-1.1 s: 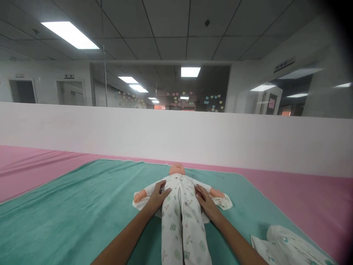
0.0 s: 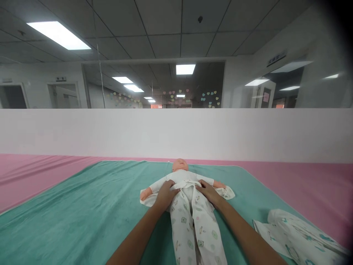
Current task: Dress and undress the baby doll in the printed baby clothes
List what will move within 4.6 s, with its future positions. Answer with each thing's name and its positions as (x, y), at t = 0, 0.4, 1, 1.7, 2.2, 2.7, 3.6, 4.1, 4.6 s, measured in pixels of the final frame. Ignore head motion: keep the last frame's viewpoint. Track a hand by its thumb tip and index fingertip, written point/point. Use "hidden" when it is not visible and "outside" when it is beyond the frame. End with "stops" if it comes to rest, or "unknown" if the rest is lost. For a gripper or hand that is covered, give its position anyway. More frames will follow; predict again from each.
baby doll with white body: (183, 179) (182, 179) (182, 180) (186, 192) stops
white baby pants with grey print: (194, 221) (196, 232) (196, 238) (197, 250) (199, 251) (198, 264) outside outside hidden
left hand: (178, 188)/(176, 186) (178, 205)/(173, 193) (177, 204)/(171, 206) (178, 241)/(176, 218) (178, 231)/(176, 235) outside/(189, 252) outside outside unknown
right hand: (196, 185)/(196, 186) (197, 186)/(199, 192) (198, 185)/(203, 195) (205, 215)/(209, 214) (209, 216)/(212, 222) outside/(210, 237) outside unknown

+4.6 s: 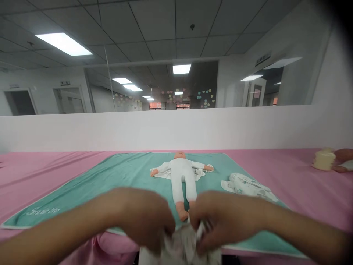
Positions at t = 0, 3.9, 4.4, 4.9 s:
baby doll with white body: (181, 170) hidden hidden (126, 170)
white baby pants with grey print: (182, 245) (164, 205) stops

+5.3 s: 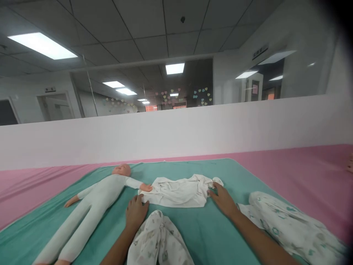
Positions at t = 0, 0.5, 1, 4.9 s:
white baby shirt with grey print: (181, 191) (182, 193) (180, 214) hidden
white baby pants with grey print: (158, 241) (158, 241) (161, 254) hidden
left hand: (147, 202)/(144, 196) (159, 202)/(162, 195) (159, 204)/(160, 199) outside/(180, 239)
right hand: (210, 191)/(212, 183) (194, 199)/(190, 192) (188, 211)/(187, 201) unknown

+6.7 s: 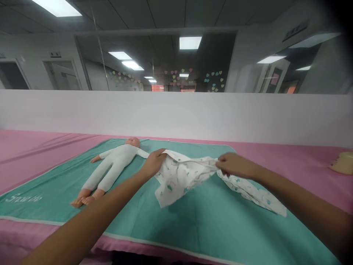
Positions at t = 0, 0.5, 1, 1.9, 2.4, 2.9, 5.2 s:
baby doll with white body: (116, 160) (116, 160) (116, 160) (116, 160) (117, 158) (118, 160) (198, 162)
white baby shirt with teal print: (182, 175) (206, 207) (194, 193) (181, 166) (179, 166) (179, 166) (172, 167)
white baby pants with teal print: (259, 196) (259, 196) (259, 196) (259, 196) (245, 184) (245, 172) (245, 172)
left hand: (167, 155)/(172, 159) (198, 183)/(194, 156) (172, 148)/(171, 147) (170, 158)/(172, 155) (137, 157)/(137, 153) (113, 152)/(115, 157) (164, 154)/(162, 153)
right hand: (218, 165)/(226, 173) (201, 151)/(202, 161) (206, 172)/(206, 171) (207, 154)/(209, 154) (249, 185)/(248, 185) (140, 151)/(139, 154) (207, 158)/(205, 158)

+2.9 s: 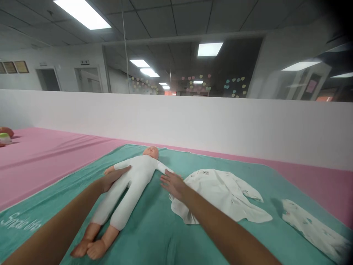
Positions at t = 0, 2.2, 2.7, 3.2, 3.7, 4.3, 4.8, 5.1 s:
baby doll with white body: (135, 175) (247, 194) (239, 194) (230, 194) (213, 192) (210, 191) (211, 198) (207, 192)
white baby shirt with teal print: (221, 196) (207, 197) (204, 194) (200, 196) (189, 182) (196, 182) (221, 196) (204, 181)
left hand: (132, 168)/(134, 174) (197, 176)/(192, 174) (193, 164)/(191, 166) (209, 163)/(208, 165) (218, 169)/(217, 171) (211, 186)/(209, 191) (251, 198)/(248, 199) (246, 194)/(248, 184)
right hand: (167, 170)/(164, 172) (269, 194)/(259, 190) unknown

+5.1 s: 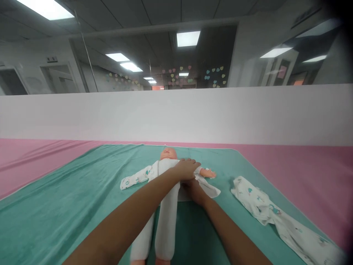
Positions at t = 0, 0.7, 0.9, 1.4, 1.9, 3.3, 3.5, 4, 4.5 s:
baby doll with white body: (165, 180) (162, 178) (160, 178) (159, 175) (165, 175) hidden hidden hidden hidden
white baby shirt with teal print: (160, 171) (191, 185) (191, 185) (193, 182) (191, 181) (67, 225) stops
white baby pants with teal print: (276, 219) (276, 219) (276, 219) (276, 219) (276, 219) outside hidden hidden hidden
left hand: (195, 176)/(198, 168) (185, 164)/(189, 163) (181, 167)/(185, 166) (180, 163)/(182, 161) (194, 168)/(195, 161) unknown
right hand: (185, 183)/(178, 174) (208, 168)/(209, 173) (208, 168)/(214, 174) (208, 167)/(215, 172) (193, 165)/(195, 162) (203, 214)/(217, 223) unknown

